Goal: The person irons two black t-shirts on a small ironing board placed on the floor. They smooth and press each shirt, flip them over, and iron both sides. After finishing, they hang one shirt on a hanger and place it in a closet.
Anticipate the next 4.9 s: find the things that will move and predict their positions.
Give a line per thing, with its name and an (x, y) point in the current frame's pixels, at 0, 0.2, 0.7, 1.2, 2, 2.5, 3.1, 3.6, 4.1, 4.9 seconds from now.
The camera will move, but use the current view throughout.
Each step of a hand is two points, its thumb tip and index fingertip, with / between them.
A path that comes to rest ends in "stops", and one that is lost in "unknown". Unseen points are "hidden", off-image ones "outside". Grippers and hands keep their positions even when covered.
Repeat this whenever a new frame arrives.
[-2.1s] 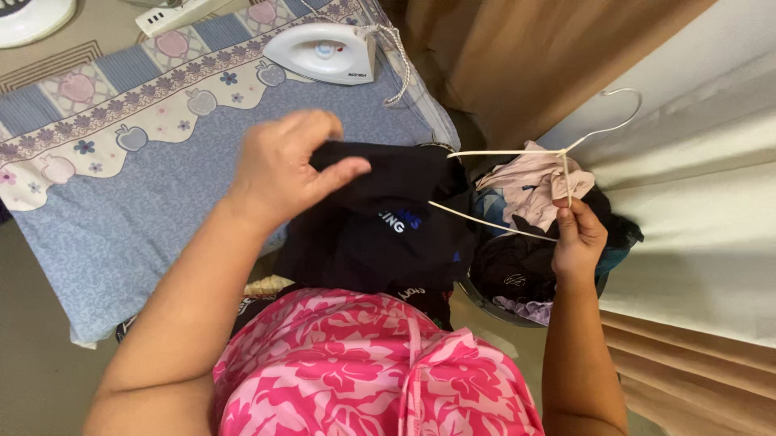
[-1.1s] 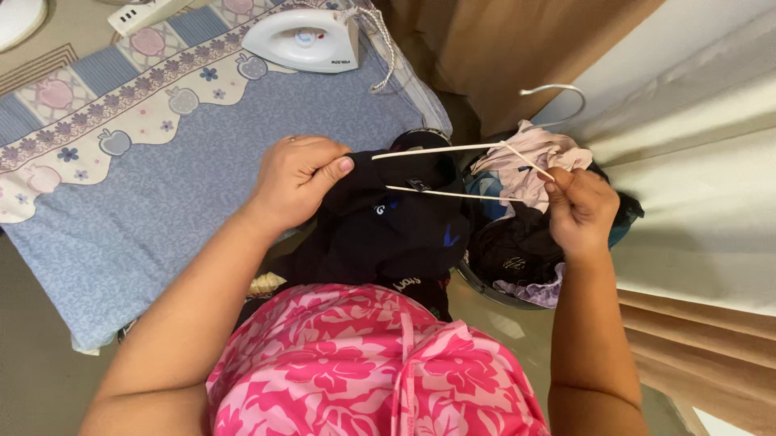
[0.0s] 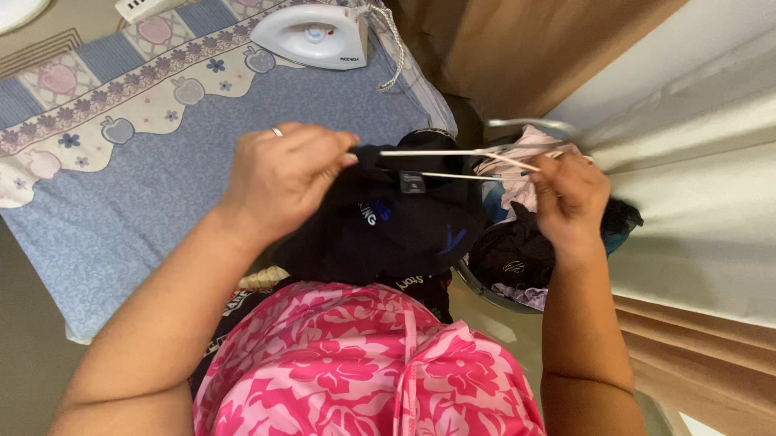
black Williams Racing t-shirt: (378, 218) (377, 217) (383, 212) (360, 212) (381, 208) (376, 212) (385, 219) (374, 220) (390, 213) (373, 224)
white wire hanger: (479, 159) (467, 158) (538, 143) (507, 158) (466, 117) (422, 110) (434, 137) (406, 154) (365, 151) (378, 165)
left hand: (351, 160)/(347, 149) (354, 154)/(350, 144) (337, 196)/(339, 172) (314, 150)/(287, 131) (325, 163)/(316, 149) (298, 166)/(291, 152) (316, 171)/(313, 165) (340, 182)/(347, 159) (277, 169)/(290, 153) (306, 197)/(318, 171)
right hand: (528, 165)/(530, 160) (498, 177)/(498, 143) (565, 125)/(565, 126) (528, 142)/(529, 142) (459, 188)/(462, 194) (472, 169)/(484, 154) (509, 142)/(505, 157) (492, 163)/(490, 163) (535, 175)/(561, 171) (493, 178)/(499, 179)

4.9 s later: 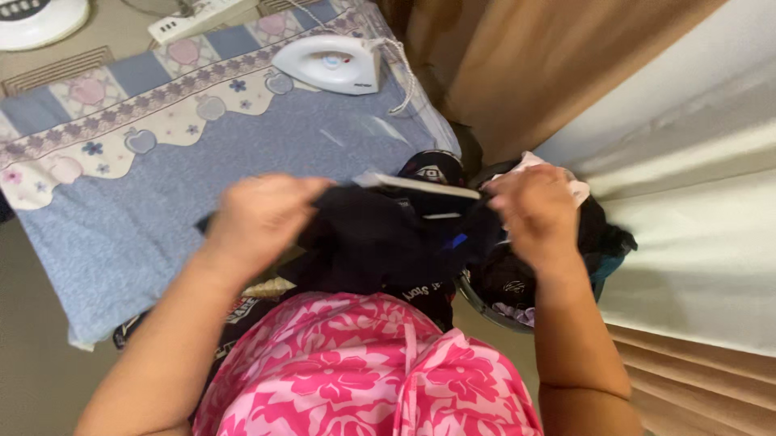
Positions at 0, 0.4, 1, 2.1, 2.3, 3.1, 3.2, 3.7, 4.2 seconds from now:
black Williams Racing t-shirt: (376, 236) (373, 237) (381, 243) (400, 246) (391, 245) (405, 239) (405, 238) (411, 230) (412, 241)
white wire hanger: (382, 180) (390, 179) (408, 197) (453, 184) (432, 199) (413, 190) (414, 189) (423, 148) (411, 172)
left hand: (312, 209)/(325, 183) (322, 208)/(333, 185) (343, 222)/(355, 201) (332, 211)/(327, 201) (303, 209)/(300, 200) (344, 210)/(347, 201) (346, 211)/(349, 200) (319, 186)/(309, 178) (317, 195)/(314, 189)
right hand: (492, 197)/(497, 197) (490, 202)/(503, 169) (466, 208)/(469, 206) (516, 208)/(529, 202) (523, 211)/(524, 206) (520, 201)/(523, 200) (523, 200)/(525, 198) (567, 183)/(572, 180) (548, 223)/(543, 212)

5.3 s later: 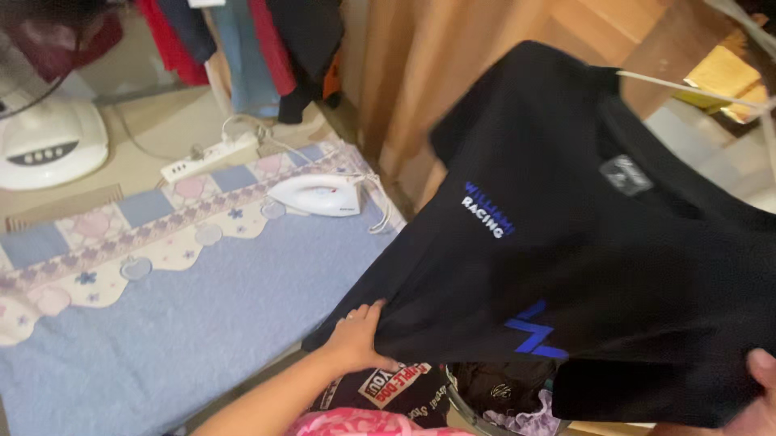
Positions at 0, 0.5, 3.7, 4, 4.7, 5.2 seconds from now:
black Williams Racing t-shirt: (564, 248) (587, 203) hidden (342, 153) stops
black Vintage print t-shirt: (503, 384) (503, 384) (503, 384) (503, 384) (503, 384) (530, 337)
left hand: (391, 370)/(378, 302) (404, 240)/(411, 226) (423, 234)/(407, 201) (415, 243)/(401, 211) (489, 336)/(501, 295) (484, 332)/(496, 296)
right hand: (691, 269)/(718, 261) (666, 194)/(691, 172) unknown

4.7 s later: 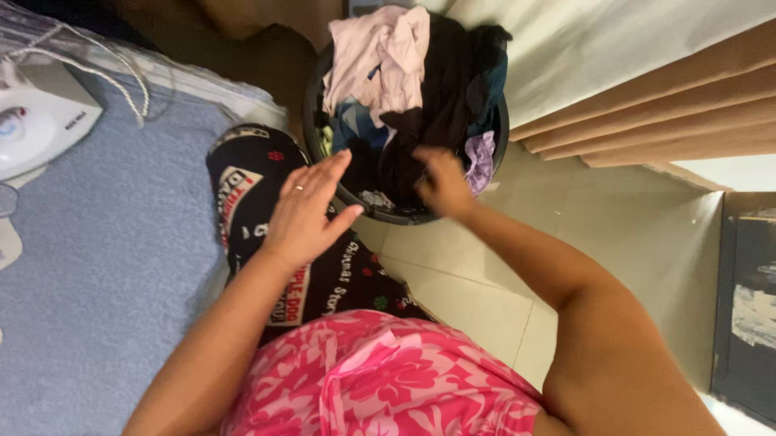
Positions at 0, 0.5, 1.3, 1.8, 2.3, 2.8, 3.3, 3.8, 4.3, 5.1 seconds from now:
black Vintage print t-shirt: (410, 155) (421, 151) (234, 286) outside outside outside (47, 311) (9, 356) outside outside
left hand: (357, 205)/(342, 146) (351, 202)/(339, 151) (237, 280)/(251, 240) outside outside outside (159, 318)/(129, 309) (48, 363)/(31, 375) outside outside
right hand: (419, 183)/(419, 149) (428, 146)/(437, 136) (326, 210)/(317, 198) (63, 289)/(21, 257) (88, 148)/(35, 147) (27, 101)/outside (141, 171)/(124, 159) (126, 167)/(106, 157) outside outside

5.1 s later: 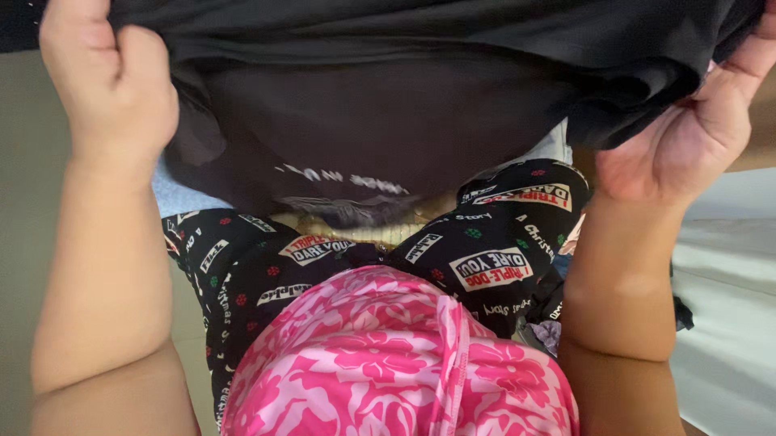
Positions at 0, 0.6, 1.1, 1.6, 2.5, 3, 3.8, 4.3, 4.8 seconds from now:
black Vintage print t-shirt: (388, 109) (351, 117) (368, 151) (424, 123) (383, 221) (441, 208) (349, 59) (334, 98) (330, 112)
right hand: (683, 62)/outside (647, 41)/outside (379, 99)/(388, 29) (517, 78)/(487, 105) (562, 161)/(555, 123) (521, 177)/(521, 138) (481, 149)/(478, 116) (452, 169)/(436, 149) (463, 144)/(457, 131)

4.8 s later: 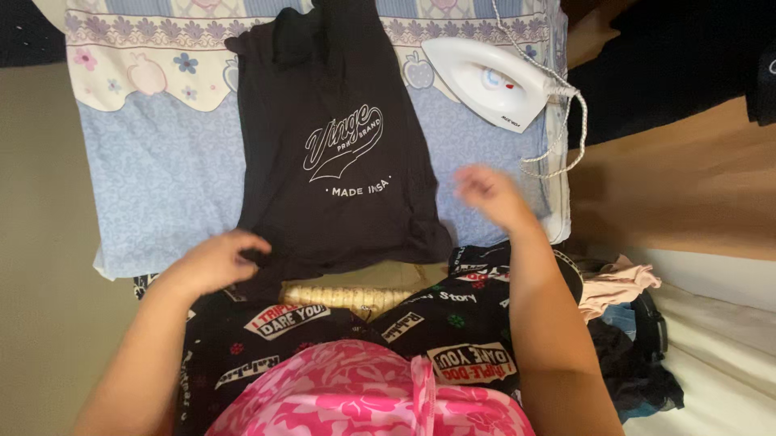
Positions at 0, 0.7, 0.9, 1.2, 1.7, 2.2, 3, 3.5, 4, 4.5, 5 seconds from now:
black Vintage print t-shirt: (337, 145) (343, 136) (344, 136) (344, 129) (345, 138) (353, 144) (351, 153) (367, 121) (368, 134) (362, 126) (369, 128)
white electric iron: (491, 82) (518, 108) (538, 112) stops
left hand: (252, 267)/(265, 247) (273, 123)/(267, 111) (284, 146)/(268, 133) (285, 197)/(270, 181) (262, 227)/(239, 211) (231, 190)/(203, 169) (277, 65)/(269, 56) outside (306, 94)/(272, 46) (245, 38)/(241, 21) (409, 45)/(389, 16)
right hand: (466, 192)/(461, 178) (534, 102)/(531, 69) (479, 135)/(477, 116) (437, 184)/(435, 164) (453, 204)/(450, 185) (479, 197)/(481, 185) (393, 79)/(388, 72) (459, 19)/(459, 12) (463, 131)/(463, 108) (470, 205)/(472, 196) (463, 203)/(466, 196)

